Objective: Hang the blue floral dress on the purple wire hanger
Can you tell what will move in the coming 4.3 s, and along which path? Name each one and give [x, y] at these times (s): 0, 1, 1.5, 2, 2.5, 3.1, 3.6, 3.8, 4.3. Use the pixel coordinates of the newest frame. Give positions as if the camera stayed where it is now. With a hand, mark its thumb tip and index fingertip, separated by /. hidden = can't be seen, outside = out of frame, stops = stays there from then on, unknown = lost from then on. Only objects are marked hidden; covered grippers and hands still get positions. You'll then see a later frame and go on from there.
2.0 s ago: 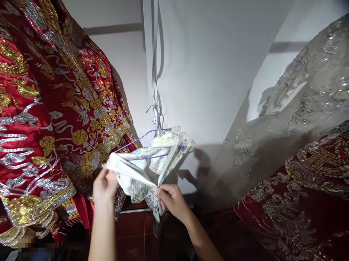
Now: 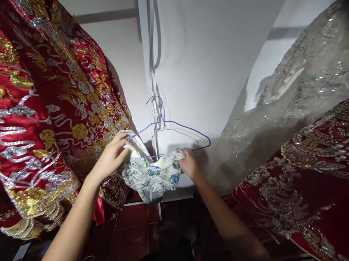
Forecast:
blue floral dress: [153, 176] [173, 175] [176, 167] [132, 217] [156, 173] [159, 166] [161, 164] [158, 162] [155, 158]
purple wire hanger: [166, 136] [161, 127] [175, 112] [147, 173] [154, 127] stops
left hand: [128, 149]/[132, 149] [138, 135]/[137, 128] [148, 130]/[149, 121] [153, 181]/[147, 192] [129, 152]/[131, 146] [161, 177]/[160, 184] [161, 183]/[163, 188] [163, 182]/[165, 188] [168, 177]/[165, 167]
right hand: [176, 157]/[175, 161] [197, 138]/[192, 138] [227, 145]/[221, 141] [186, 174]/[188, 156] [187, 126]/[188, 135] [204, 137]/[200, 140] [161, 190]/[162, 179] [162, 183]/[160, 177] [169, 178]/[168, 180]

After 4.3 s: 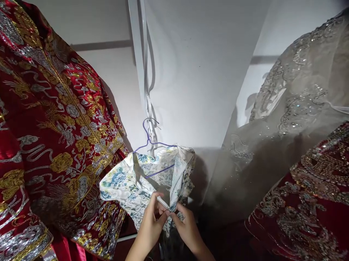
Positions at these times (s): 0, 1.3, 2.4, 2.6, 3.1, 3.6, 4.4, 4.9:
blue floral dress: [153, 185] [160, 194] [166, 247] [162, 256] outside [158, 230] [167, 210] [167, 203]
purple wire hanger: [153, 154] [153, 154] [153, 154] [153, 154] [153, 154] [153, 154] [167, 159] [161, 152]
left hand: [170, 211]/[164, 197] [161, 175]/[153, 163] [171, 241]/[168, 239] [185, 259]/[180, 244] [154, 255]/outside [116, 217]/[114, 216] [126, 162]/[131, 159] [131, 167]/[136, 172]
right hand: [171, 211]/[169, 212] [167, 152]/[166, 161] [163, 210]/[159, 228] [165, 218]/[155, 217] [176, 220]/[166, 216] [180, 180]/[176, 177] [185, 176]/[189, 180] [198, 153]/[195, 149]

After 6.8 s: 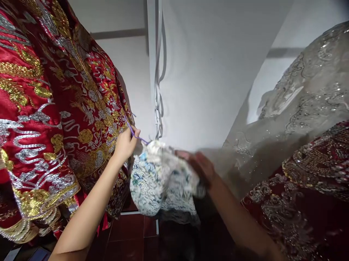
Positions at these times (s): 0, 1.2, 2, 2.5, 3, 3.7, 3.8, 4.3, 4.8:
blue floral dress: [164, 183] [155, 181] [146, 179] [147, 179] [163, 170] [153, 171] [151, 170] [166, 177] [169, 203]
purple wire hanger: [139, 139] [156, 141] stops
left hand: [141, 132]/[139, 137] [133, 182]/[131, 178] [133, 191]/[132, 186] [126, 188]/[121, 186] [160, 194]/[158, 201] [145, 143]/[145, 144] [121, 141]/[123, 143] [142, 173]/[143, 177] [166, 191]/[170, 185]
right hand: [192, 151]/[173, 155] [169, 161]/[173, 138] [150, 192]/[152, 196] [154, 194]/[157, 203] [163, 165]/[163, 174] [159, 156]/[160, 165] [157, 165]/[161, 175] [164, 191]/[168, 202] unknown

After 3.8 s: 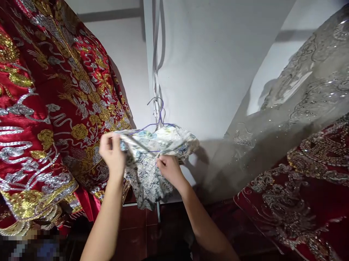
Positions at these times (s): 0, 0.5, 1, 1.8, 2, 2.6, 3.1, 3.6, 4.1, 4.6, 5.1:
blue floral dress: [152, 165] [166, 172] [171, 198] [156, 173] [159, 170] [179, 171] [164, 174] [162, 177] [124, 213] [160, 173] [164, 171]
purple wire hanger: [157, 132] [157, 132] [157, 132] [169, 134] [170, 134] [162, 129] [160, 128] [158, 134] [144, 174] [158, 136] [158, 136]
left hand: [119, 136]/[120, 138] [142, 168]/[143, 172] [168, 185]/[171, 180] [129, 150]/[133, 148] [137, 139]/[142, 132] [141, 135]/[140, 135] [131, 136]/[131, 134] [157, 131]/[159, 125] [142, 169]/[146, 166] [146, 154]/[151, 146] [165, 184]/[168, 189]
right hand: [157, 160]/[162, 170] [165, 185]/[170, 196] unknown

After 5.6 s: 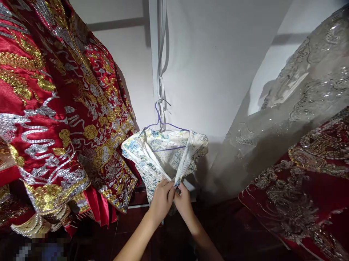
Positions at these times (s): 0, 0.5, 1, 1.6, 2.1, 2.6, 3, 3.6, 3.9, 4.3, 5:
blue floral dress: [162, 165] [162, 169] [167, 164] [165, 163] [182, 177] [162, 182] [150, 196] [168, 194] [164, 184] [170, 171] [177, 166]
left hand: [174, 187]/[177, 195] [170, 172]/[167, 170] [166, 134]/[161, 135] [169, 157]/[160, 150] [168, 137]/[163, 127] [126, 166]/[129, 157] [169, 191]/[168, 188] [152, 195]/[143, 204] [131, 175]/[134, 171] [141, 143]/[143, 136] [139, 134]/[139, 135]
right hand: [172, 188]/[171, 183] [174, 183]/[175, 188] [177, 171]/[175, 172] [181, 128]/[177, 134] [241, 149]/[238, 159] [190, 158]/[190, 159] [160, 172]/[164, 189] [175, 155]/[166, 145] [181, 152]/[174, 151] [197, 155]/[190, 141] unknown

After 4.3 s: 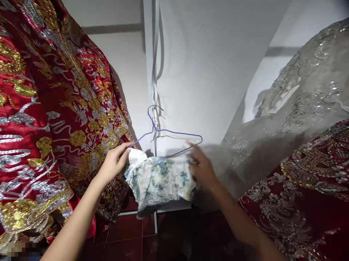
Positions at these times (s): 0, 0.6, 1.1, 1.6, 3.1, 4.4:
blue floral dress: [161, 181] [168, 176] [160, 176] [145, 221] [158, 177] [161, 171]
purple wire hanger: [162, 143] [154, 134] [146, 127] [145, 178] [162, 142] [162, 142]
left hand: [132, 151]/[135, 143] [131, 141]/[131, 141] [132, 138]/[130, 139] [160, 155]/[163, 163] [134, 183]/[135, 178] [167, 197]/[165, 201]

